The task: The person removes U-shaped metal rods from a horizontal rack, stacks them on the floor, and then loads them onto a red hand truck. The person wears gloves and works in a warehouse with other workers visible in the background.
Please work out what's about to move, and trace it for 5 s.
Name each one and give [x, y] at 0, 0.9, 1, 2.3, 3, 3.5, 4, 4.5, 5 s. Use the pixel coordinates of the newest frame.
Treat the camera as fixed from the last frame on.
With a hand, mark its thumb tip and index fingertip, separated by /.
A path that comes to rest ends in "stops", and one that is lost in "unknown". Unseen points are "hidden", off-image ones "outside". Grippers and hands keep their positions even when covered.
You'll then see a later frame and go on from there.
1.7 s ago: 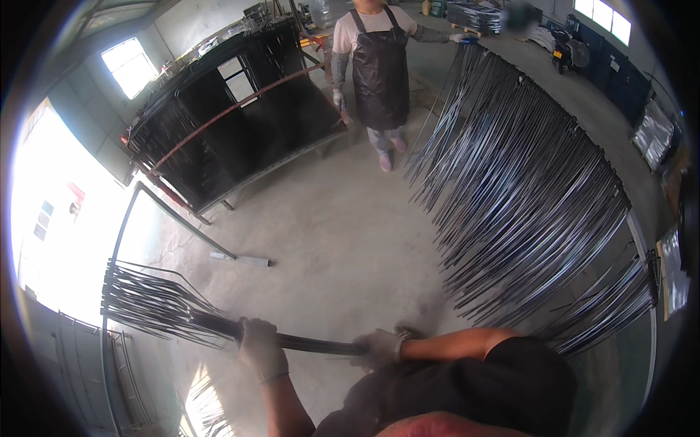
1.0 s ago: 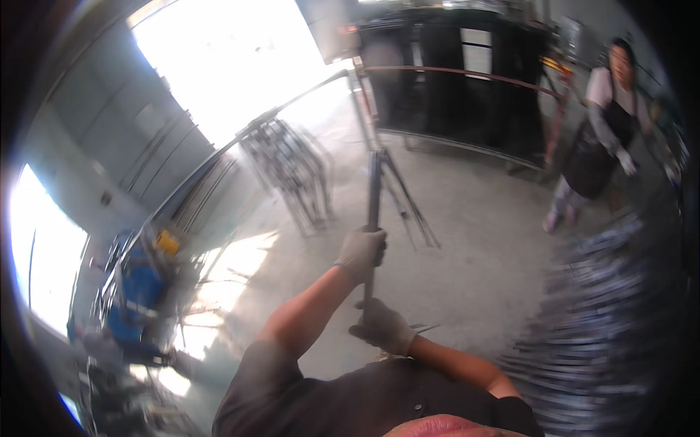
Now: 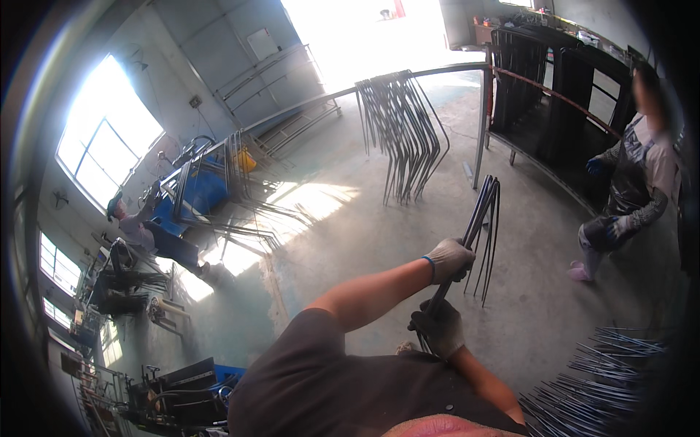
small bundle of dark bent metal rods: [475, 229] [500, 236] [492, 238] [143, 195] [182, 127] [294, 129] [346, 132] [378, 121] [354, 106]
left hand: [475, 257]/[470, 256] [379, 300]/[387, 285] [367, 301]/[376, 286] [156, 398]/[156, 404] [272, 257]/[270, 267] [312, 172]/[311, 173] [359, 145]/[358, 151] [346, 128]/[345, 126] [303, 111]/[302, 114]
right hand: [414, 315]/[421, 310] [519, 235]/[546, 227] [523, 234]/[544, 229] [209, 155]/[216, 159] [246, 89]/[252, 92] [299, 98]/[304, 97] [331, 88]/[331, 82] [360, 107]/[356, 92] [309, 60]/[309, 46]

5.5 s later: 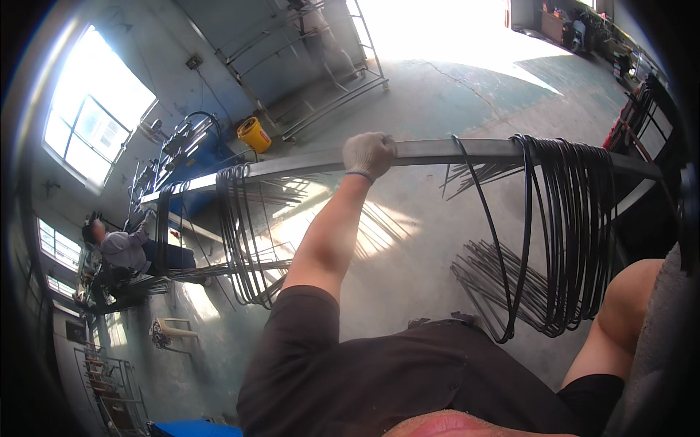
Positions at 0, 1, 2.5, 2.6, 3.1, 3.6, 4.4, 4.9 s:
right hand: [532, 328]/[536, 360] [551, 214]/[562, 199] [466, 131]/[479, 142] stops

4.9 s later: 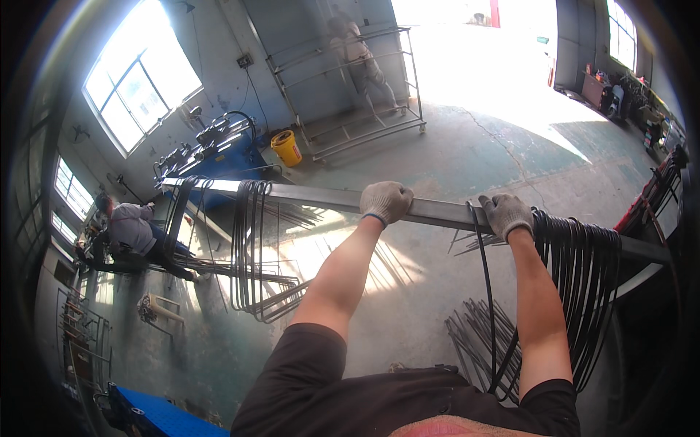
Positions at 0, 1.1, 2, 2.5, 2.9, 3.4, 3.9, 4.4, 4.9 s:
left hand: [409, 190]/[402, 199] [407, 190]/[401, 199] [399, 177]/[390, 184] [544, 277]/[539, 273] [570, 423]/[569, 423] unknown
right hand: [484, 196]/[495, 208] [484, 196]/[493, 208] [485, 327]/[493, 322] outside outside outside outside unknown

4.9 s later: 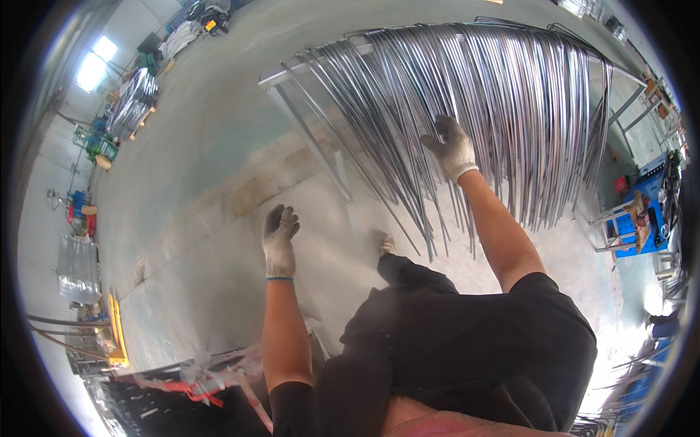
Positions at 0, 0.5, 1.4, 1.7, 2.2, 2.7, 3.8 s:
thick bundle of shiny U-shaped metal rods: [366, 129] [366, 129] [356, 127] [341, 131] [337, 124] [255, 111] [142, 192]
left hand: [286, 211]/[283, 205] [316, 111]/[317, 112] [373, 152]/[375, 141] [380, 166]/[380, 150] [380, 149]/[371, 136] [313, 121]/[297, 110] [175, 200]/[169, 195]
right hand: [423, 141]/[439, 120] [385, 86]/[418, 66] [367, 114]/[354, 109] [362, 101]/[330, 98] [334, 97]/[321, 90] [248, 91]/[237, 86] [114, 146]/[116, 139]

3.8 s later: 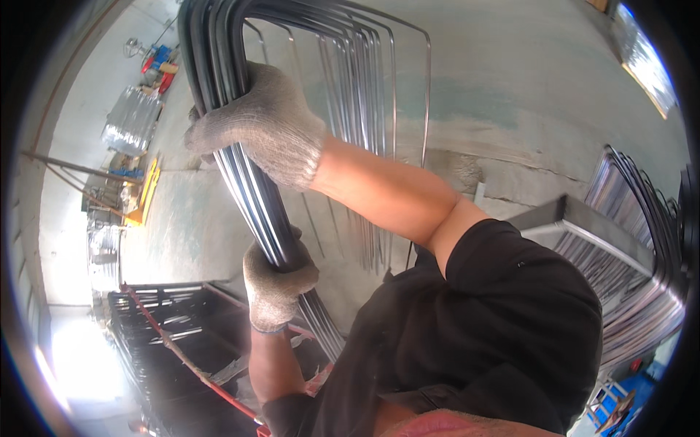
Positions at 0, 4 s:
thick bundle of shiny U-shaped metal rods: [238, 153] [157, 427]
left hand: [311, 264]/[298, 239] outside
right hand: [192, 149]/[201, 117] [95, 351]/[86, 347]

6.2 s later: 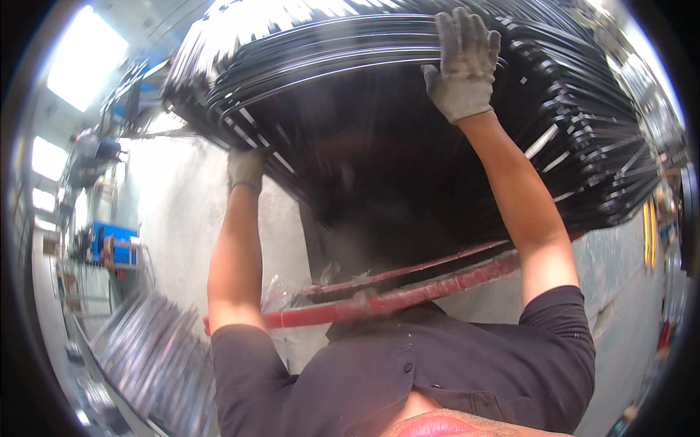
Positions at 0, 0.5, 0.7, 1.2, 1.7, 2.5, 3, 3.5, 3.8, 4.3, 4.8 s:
thick bundle of shiny U-shaped metal rods: [334, 49] [289, 65] [287, 66] [282, 67] [275, 69] stops
left hand: [265, 147]/[258, 143] [234, 215]/[214, 190] [232, 278]/[217, 256] [232, 292]/[223, 285] [230, 315]/[220, 311] [226, 331]/[216, 327] [230, 328]/[220, 325] [233, 328]/[225, 324] [234, 330]/[224, 327] [238, 330]/[228, 327] [234, 335]/[227, 333]
right hand: [425, 62]/[438, 12] [349, 42]/[338, 23] [364, 34]/[361, 34] [366, 36]/[360, 26] [353, 49]/[342, 40] [338, 39]/[324, 31] [338, 55]/[317, 41] [333, 58]/[318, 45] [321, 54]/[304, 40] [338, 53]/[320, 35] [323, 72]/[309, 46]

